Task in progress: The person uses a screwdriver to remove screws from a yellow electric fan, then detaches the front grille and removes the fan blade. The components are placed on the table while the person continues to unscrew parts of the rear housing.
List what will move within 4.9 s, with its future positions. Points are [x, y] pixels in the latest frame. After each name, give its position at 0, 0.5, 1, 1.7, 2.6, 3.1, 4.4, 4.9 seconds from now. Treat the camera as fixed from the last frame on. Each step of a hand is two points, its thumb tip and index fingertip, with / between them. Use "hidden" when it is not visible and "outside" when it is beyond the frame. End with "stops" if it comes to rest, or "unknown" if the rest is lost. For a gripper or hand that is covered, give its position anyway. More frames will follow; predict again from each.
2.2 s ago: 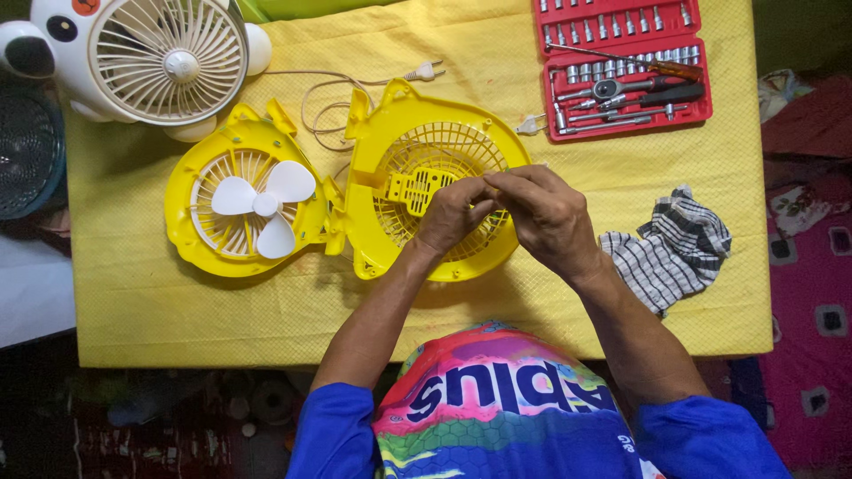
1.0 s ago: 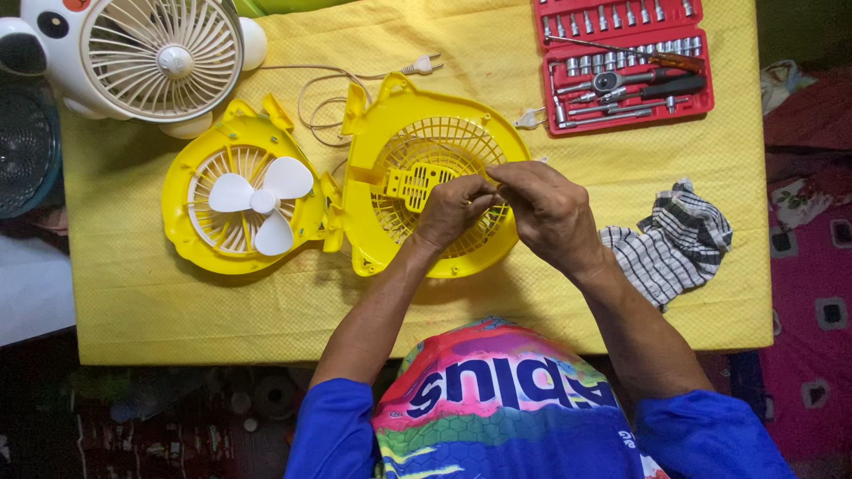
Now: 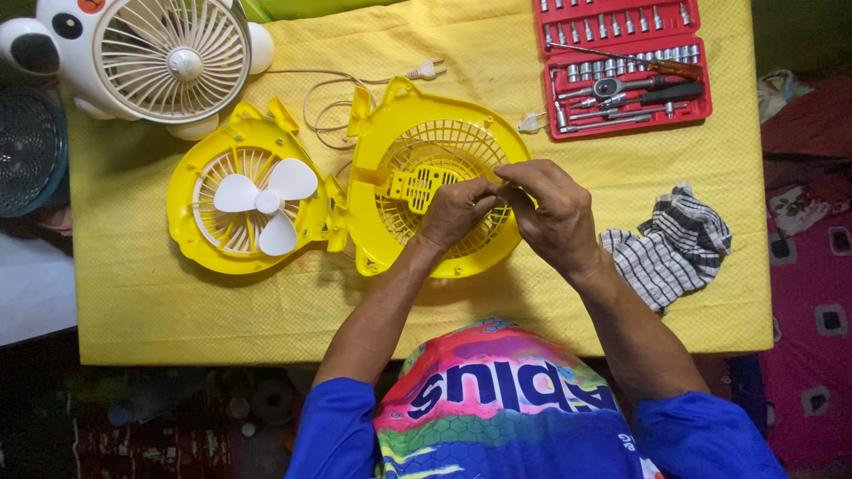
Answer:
left hand: [500, 200]/[494, 193] [493, 205]/[493, 173] [448, 227]/[468, 165] [450, 227]/[458, 165] [445, 224]/[442, 155] [448, 218]/[443, 157] [457, 216]/[472, 166] [473, 218]/[483, 174]

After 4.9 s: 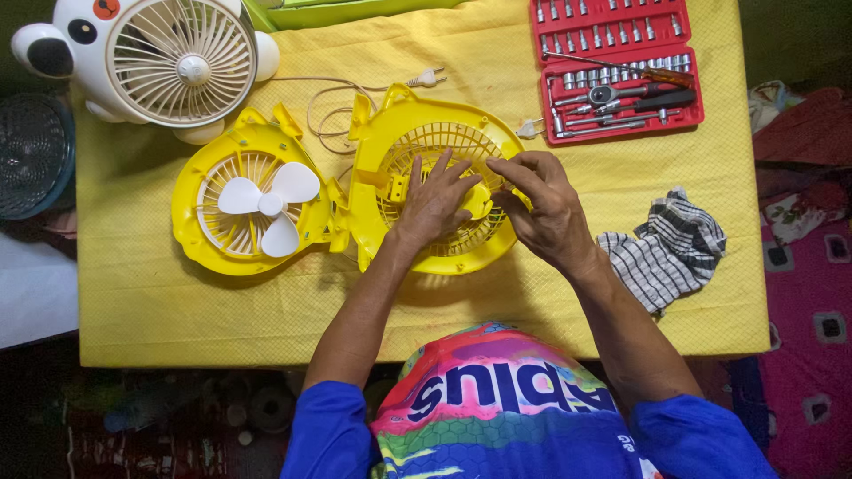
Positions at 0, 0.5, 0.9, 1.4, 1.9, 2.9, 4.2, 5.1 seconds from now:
yellow fan rear housing with motor cover: [437, 185] [440, 186] [440, 186] [440, 186] [440, 186] [440, 186] [446, 188] [411, 164]
thin red-handled screwdriver: [502, 189] [505, 187] [507, 186] hidden hidden hidden [519, 175] [413, 131]
left hand: [469, 221]/[478, 177] [495, 202]/[501, 188] [497, 201]/[500, 188] [499, 198]/[496, 190] [499, 199]/[495, 190] [504, 199]/[493, 190] [450, 231]/[453, 163] [369, 168]/[369, 135]
right hand: [503, 195]/[495, 161] [500, 192]/[492, 160] [504, 188]/[500, 156] [503, 191]/[500, 161] [499, 194]/[495, 164] [502, 190]/[500, 165] [517, 180]/[518, 149] [417, 143]/[412, 112]

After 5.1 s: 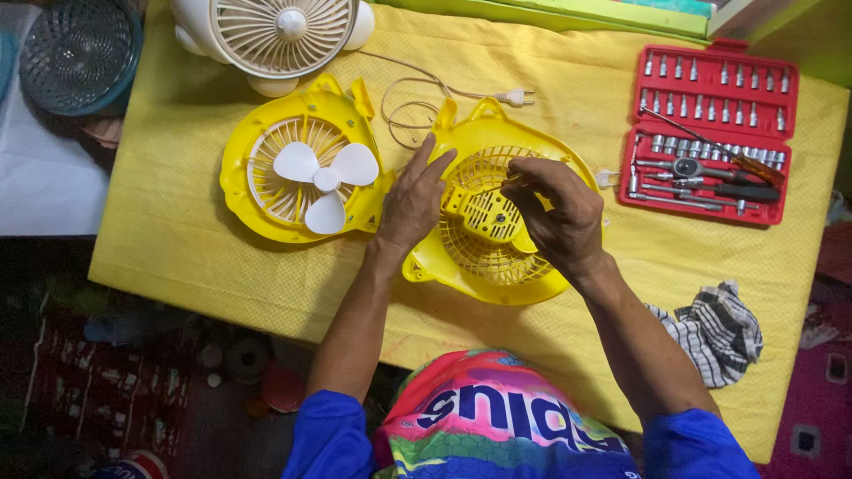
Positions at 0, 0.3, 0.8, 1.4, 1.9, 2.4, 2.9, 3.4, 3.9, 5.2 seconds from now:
yellow fan rear housing with motor cover: [498, 209] [492, 193] [493, 184] [495, 186] [496, 188] [513, 204] [546, 232] [555, 237] [538, 224] [510, 229]
thin red-handled screwdriver: [513, 180] [494, 174] [479, 172] [470, 169] [531, 171] [599, 172] [667, 258] [642, 264] [634, 265] [562, 288]
green and black screwdriver: hidden hidden hidden hidden hidden [591, 216] [591, 216] [591, 216] [591, 216] [572, 248]
left hand: [440, 187]/[450, 154] [425, 182]/[443, 155] [441, 184]/[456, 168] [448, 186]/[461, 168] [460, 187]/[466, 177] [499, 199]/[502, 179] [603, 272]/[611, 247] [592, 296]/[628, 251] [590, 283]/[620, 263] [541, 316]/[542, 280]
right hand: [511, 191]/[520, 163] [490, 175]/[494, 144] [476, 170]/[477, 141] [472, 169]/[463, 135] [470, 177]/[454, 137] [627, 181]/[645, 159] [696, 285]/[713, 281] [668, 292]/[683, 290] [656, 293]/[668, 292] [570, 308]/[575, 294]

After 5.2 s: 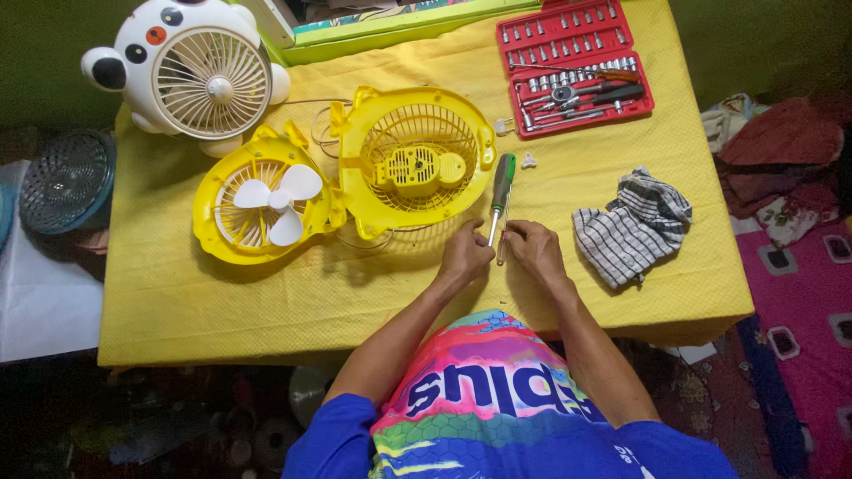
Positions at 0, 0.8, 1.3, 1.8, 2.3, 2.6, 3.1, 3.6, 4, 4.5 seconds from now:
yellow fan rear housing with motor cover: [414, 160] [414, 160] [409, 146] [410, 138] [413, 141] [412, 136] [413, 136] [415, 137] [412, 142] [409, 146]
green and black screwdriver: [501, 194] [517, 150] [430, 86] [412, 93] [410, 102] [411, 101] [408, 106] [409, 110] [414, 111] [420, 115]
left hand: [488, 248]/[480, 222] [472, 216]/[478, 191] [413, 142]/[412, 124] [402, 111]/[405, 102] [404, 118]/[405, 107] [406, 119]/[404, 94] [406, 122]/[403, 96] [406, 122]/[401, 102] [409, 131]/[401, 108] [414, 132]/[402, 116]
right hand: [507, 232]/[510, 222] [515, 147]/[524, 120] [411, 79]/outside [392, 75]/[383, 24] [395, 77]/[383, 30] [395, 85]/[386, 38] [392, 87]/[380, 45] [383, 97]/[381, 56] [388, 101]/[383, 68] [389, 107]/[376, 80]

